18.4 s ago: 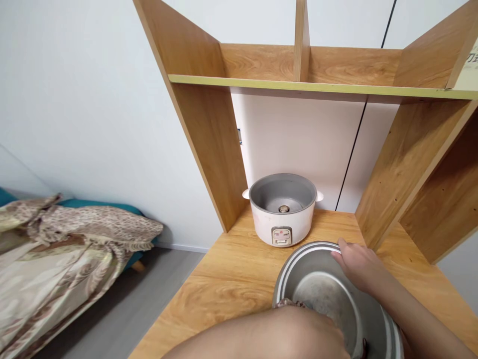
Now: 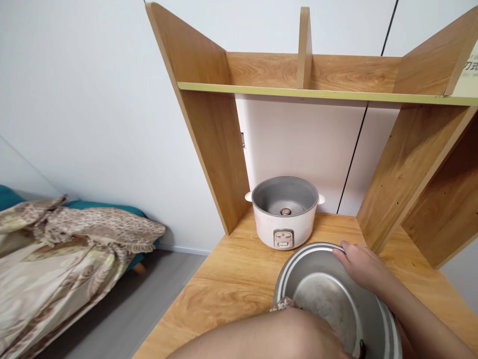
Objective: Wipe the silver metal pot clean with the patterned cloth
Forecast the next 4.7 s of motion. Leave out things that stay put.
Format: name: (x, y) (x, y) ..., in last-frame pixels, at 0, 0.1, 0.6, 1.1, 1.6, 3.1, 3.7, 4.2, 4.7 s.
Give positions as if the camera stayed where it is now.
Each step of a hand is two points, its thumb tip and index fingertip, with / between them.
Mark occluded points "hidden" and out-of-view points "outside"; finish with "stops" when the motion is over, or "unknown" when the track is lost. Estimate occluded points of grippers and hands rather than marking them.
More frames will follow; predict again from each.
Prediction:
patterned cloth: (286, 303) (287, 304) (300, 308) (298, 308) (289, 303) stops
left hand: outside outside outside outside outside outside/(339, 351) outside outside outside
right hand: (336, 247)/(343, 259) (336, 247)/(344, 259) (336, 247)/(343, 259) (336, 247)/(343, 258) (336, 247)/(344, 259) (339, 256)/(342, 258) (337, 256)/(339, 255) (331, 255)/(329, 255) (332, 256)/(326, 252)

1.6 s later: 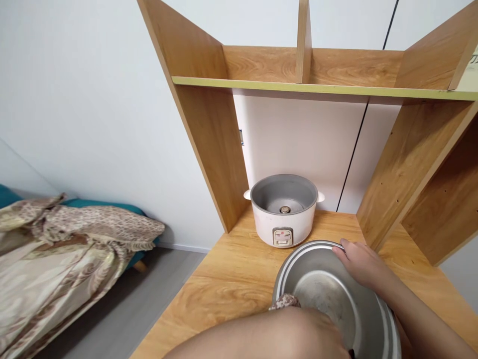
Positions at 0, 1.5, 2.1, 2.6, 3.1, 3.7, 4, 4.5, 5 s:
left hand: outside outside/(338, 348) outside outside outside outside outside outside outside
right hand: (335, 246)/(343, 257) (338, 254)/(341, 256) (336, 254)/(338, 253) (330, 253)/(328, 253) (331, 254)/(325, 250) (332, 253)/(328, 250) (331, 253)/(328, 249) (334, 259)/(329, 250) (333, 257)/(328, 238)

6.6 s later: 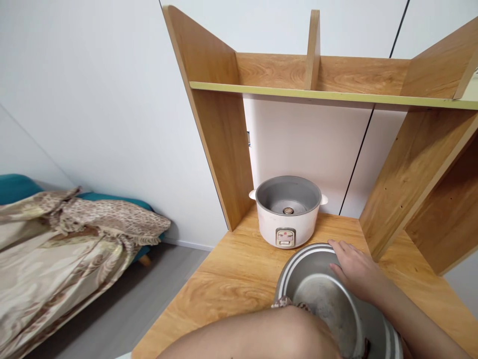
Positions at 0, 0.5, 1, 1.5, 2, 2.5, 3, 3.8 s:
patterned cloth: (285, 302) (288, 301) (291, 290) (294, 281) (296, 300) (290, 297) stops
right hand: (334, 262)/(328, 246) (334, 262)/(329, 245) (346, 254)/(346, 258) (345, 244)/(350, 250) (345, 248)/(352, 254) stops

